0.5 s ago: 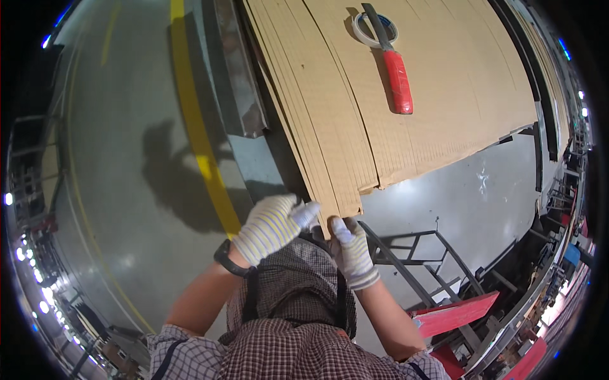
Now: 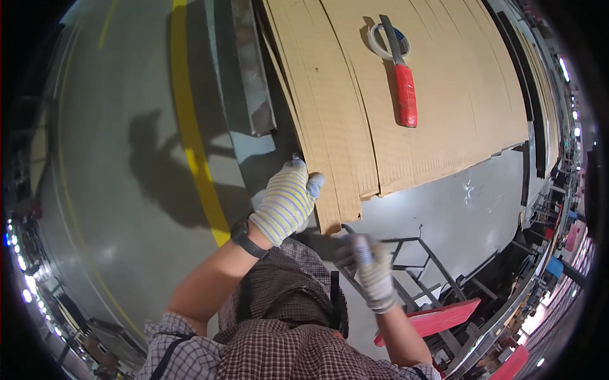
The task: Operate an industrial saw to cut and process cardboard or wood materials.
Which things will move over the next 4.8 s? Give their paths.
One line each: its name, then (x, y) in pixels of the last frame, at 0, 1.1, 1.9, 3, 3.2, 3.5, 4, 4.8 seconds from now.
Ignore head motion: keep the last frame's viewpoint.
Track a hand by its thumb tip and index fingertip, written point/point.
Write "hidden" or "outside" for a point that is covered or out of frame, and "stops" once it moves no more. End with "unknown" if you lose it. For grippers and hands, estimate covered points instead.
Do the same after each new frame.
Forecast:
red-handled knife: (402, 72) (349, 250) (338, 243) (328, 250) (327, 250) (376, 238) (391, 95) (391, 95)
bundle of long cardboard strips: (286, 95) (286, 95) (286, 95) (286, 95) (286, 95) (286, 95) (274, 73) (271, 57)
left hand: (319, 175)/(302, 166) (310, 143)/(320, 126) (318, 177)/(321, 124) (315, 171)/(316, 120) (312, 172)/(314, 121) (317, 209)/(312, 186) (313, 198)/(303, 196) (312, 198)/(309, 189)
right hand: (358, 234)/(349, 235) (366, 292)/(365, 267) (331, 254)/(346, 248) (317, 220)/(326, 218) (324, 256)/(333, 253) (363, 245)/(382, 240) (325, 199)/(329, 189) (318, 198)/(325, 186)

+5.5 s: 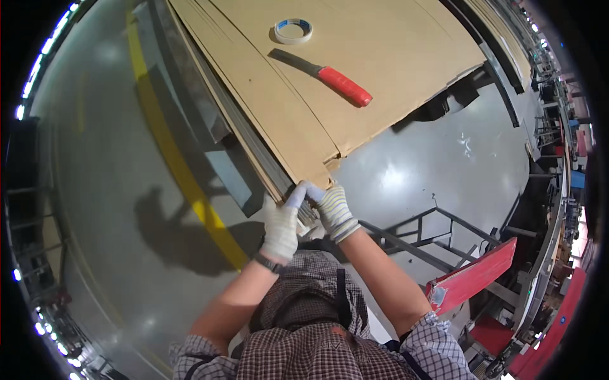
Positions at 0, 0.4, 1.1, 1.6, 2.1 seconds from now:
bundle of long cardboard strips: (226, 112) (223, 111) (242, 128) (260, 168) (363, 178)
left hand: (300, 190)/(295, 183) (299, 192)/(287, 177) (318, 221)/(312, 211) (343, 299)/(343, 283) (415, 198)/(403, 175)
right hand: (302, 184)/(308, 176) (298, 180)/(303, 171) (298, 176)/(305, 171) (303, 265)/(318, 238) (387, 341)/(389, 332)

